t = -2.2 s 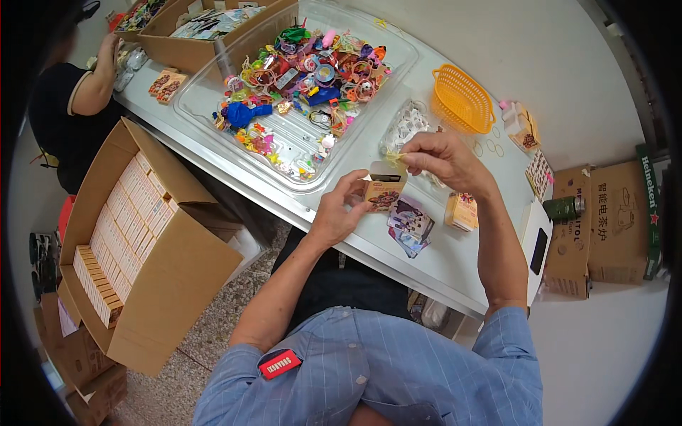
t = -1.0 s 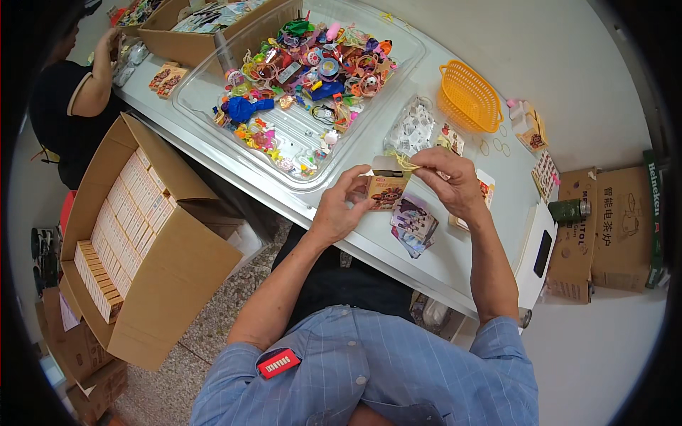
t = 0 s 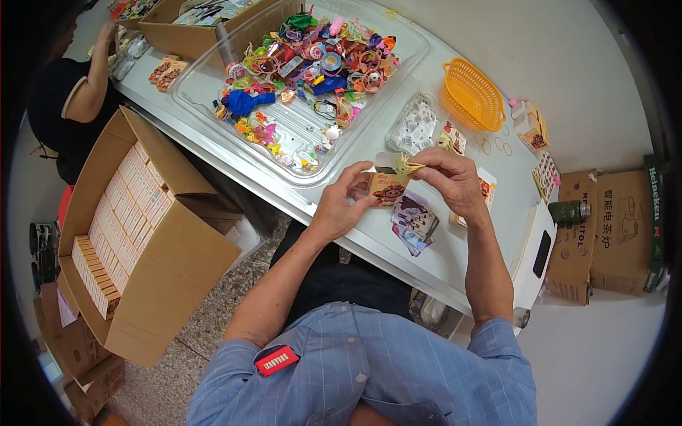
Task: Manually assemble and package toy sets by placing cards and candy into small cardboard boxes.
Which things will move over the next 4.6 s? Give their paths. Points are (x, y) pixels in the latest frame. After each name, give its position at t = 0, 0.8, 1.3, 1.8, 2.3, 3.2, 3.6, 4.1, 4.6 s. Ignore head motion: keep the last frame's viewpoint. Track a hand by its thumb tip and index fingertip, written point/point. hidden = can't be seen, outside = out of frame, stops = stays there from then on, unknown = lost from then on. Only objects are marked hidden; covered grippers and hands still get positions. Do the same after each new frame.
small orange printed box: (388, 187) (390, 190) (390, 188) (390, 189) (394, 195) (384, 198) (380, 199) (376, 213) (371, 223)
yellow looped toy: (405, 166) (393, 172) (398, 172) (395, 182) (391, 192) hidden hidden hidden hidden
left hand: (373, 200)/(368, 163) (374, 202)/(371, 166) (375, 201)/(372, 166) (373, 202)/(370, 167) (371, 207)/(382, 180) (367, 199)/(376, 188) (367, 199)/(377, 189) (370, 201)/(377, 190) (372, 202)/(376, 196)
right hand: (419, 172)/(411, 164) (411, 165)/(405, 157) (410, 198)/(411, 169) (398, 199)/(399, 170) (420, 182)/(412, 176) (396, 206)/(394, 191) (392, 206)/(391, 193) (394, 206)/(393, 197) (392, 215)/(393, 207)

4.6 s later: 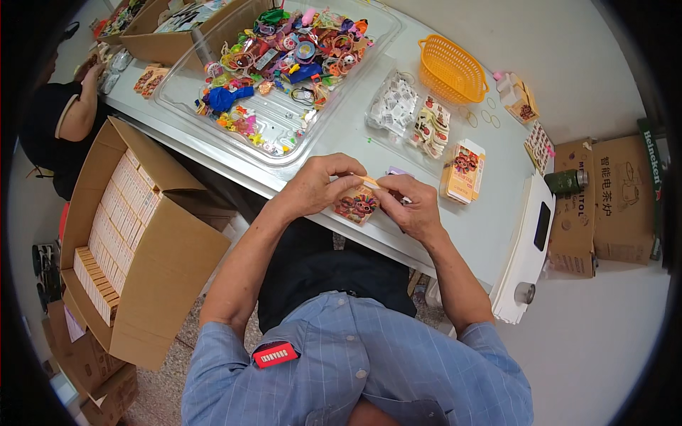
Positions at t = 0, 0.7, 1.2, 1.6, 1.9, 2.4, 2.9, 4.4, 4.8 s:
small orange printed box: (358, 202) (358, 204) (357, 205) (357, 206) (359, 204) (356, 204) (355, 204) (465, 186) (526, 207)
left hand: (357, 181)/(361, 175) (357, 188)/(360, 178) (360, 185)/(361, 180) (358, 184)/(362, 181) (355, 191)/(360, 180) (353, 194)/(360, 183) (352, 191)/(358, 183) (359, 196)/(357, 164) (343, 184)/(343, 171)
right hand: (379, 193)/(379, 185) (380, 191)/(378, 188) (379, 193)/(379, 188) (380, 194)/(378, 190) (380, 197)/(379, 190) (373, 205)/(371, 190) (370, 199)/(365, 185) (464, 209)/(488, 189) (524, 207)/(537, 206)

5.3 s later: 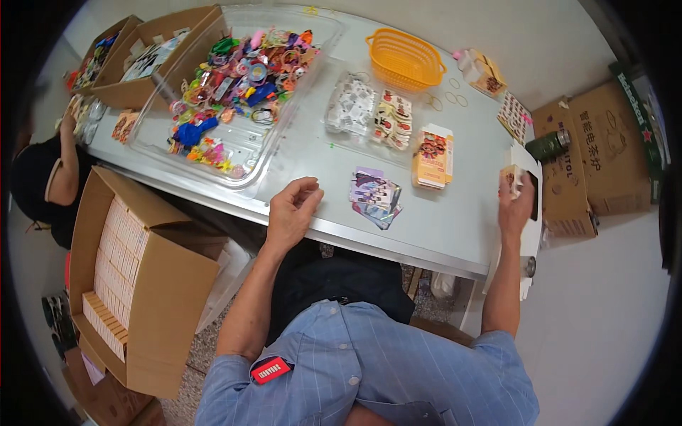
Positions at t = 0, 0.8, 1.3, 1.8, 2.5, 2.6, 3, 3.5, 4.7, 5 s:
small orange printed box: (434, 152) (460, 151) (330, 285) (310, 283) (312, 305) (312, 309) (312, 311) (311, 312) (308, 288) (296, 266)
left hand: (321, 195)/(318, 183) (314, 194)/(309, 177) (342, 296)/(349, 232) (300, 278)/(288, 258) (299, 296)/(296, 280) (301, 300)/(300, 287) (301, 300)/(301, 295) (301, 303)/(303, 299) (288, 297)/(268, 266) (280, 266)/(265, 238)
right hand: (502, 180)/(520, 172) (476, 149)/(469, 147) (349, 269)/(338, 258) (323, 275)/(320, 252) (316, 293)/(314, 287) (319, 296)/(316, 289) (319, 298)/(315, 293) (321, 300)/(316, 296) (330, 301)/(320, 297) (345, 267)/(334, 258)

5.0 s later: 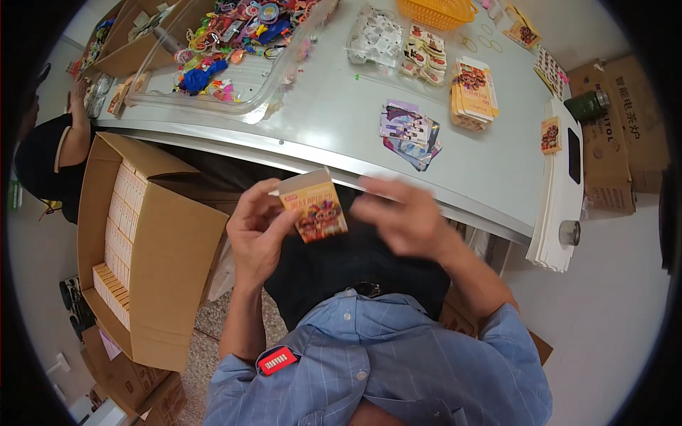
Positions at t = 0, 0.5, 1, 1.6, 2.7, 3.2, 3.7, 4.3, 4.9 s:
small orange printed box: (315, 210) (356, 124) (344, 115) (354, 120) (355, 122) (355, 121) (354, 122) (358, 119) (358, 118)
purple picture card: (406, 125) (401, 119) (395, 120) (417, 108) hidden hidden hidden hidden hidden
small red and white packet: hidden hidden hidden hidden hidden (424, 43) (375, 64) hidden hidden
left hand: (296, 210)/(279, 178) (343, 136)/(326, 95) (335, 129)/(313, 88) (339, 133)/(326, 90) stops
right hand: (375, 212)/(362, 198) (401, 131)/(404, 98) (393, 120)/(403, 110) (418, 110)/(414, 86) (421, 43)/(420, 32) (421, 50)/(425, 49) (387, 71)/(384, 66) (394, 46)/(388, 34) (401, 52)/(395, 44)

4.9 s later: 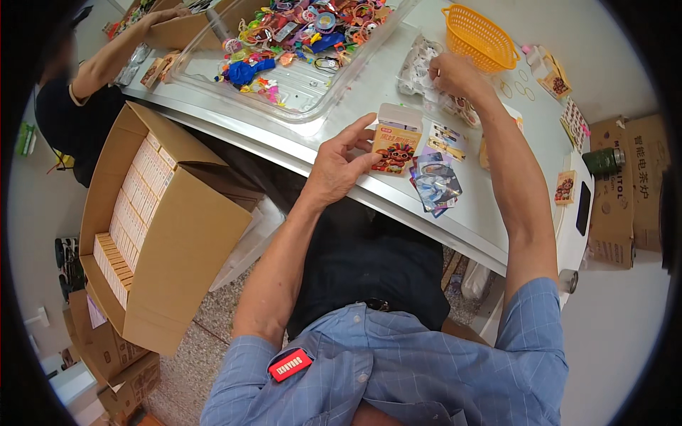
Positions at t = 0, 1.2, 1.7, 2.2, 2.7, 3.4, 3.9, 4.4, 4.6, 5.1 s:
blue plastic toy: (327, 43) (327, 43) (327, 43) (327, 43) (327, 43) (324, 45) (314, 24) (407, 99) (394, 113) (386, 129)
right hand: (442, 85)/(437, 77) (429, 72)/(425, 65) (436, 70)/(432, 64) (401, 123)/(398, 116) (404, 115)/(395, 106) (340, 45)/(335, 39) (330, 28)/(335, 28) (423, 100)/(411, 97) (410, 122)/(403, 112) (404, 141)/(399, 133)

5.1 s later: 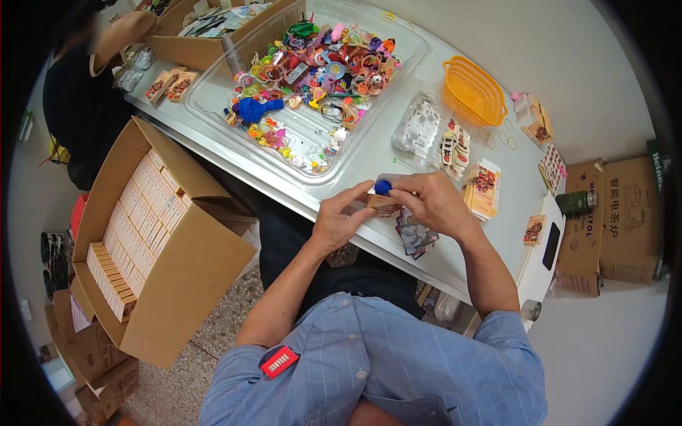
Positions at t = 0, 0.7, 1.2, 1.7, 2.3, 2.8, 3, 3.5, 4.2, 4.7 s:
small orange printed box: (386, 202) (384, 198) (386, 199) (383, 202) (384, 199) (371, 213) (372, 215) (372, 216) (373, 217) (515, 204)
left hand: (370, 213)/(370, 179) (370, 212)/(368, 179) (368, 211)/(372, 184) (369, 195)/(373, 191) (367, 200)/(373, 186) (368, 196)/(372, 189) (367, 200)/(373, 190) (376, 200)/(380, 190) (372, 202)/(377, 196) (371, 197)/(371, 183)
right hand: (397, 198)/(393, 189) (386, 220)/(390, 206) (408, 194)/(399, 186) (398, 200)/(386, 191) (397, 205)/(391, 190) (389, 207)/(387, 194) (388, 214)/(387, 201) (391, 208)/(388, 198) (387, 215)/(389, 198) (512, 224)/(523, 223)

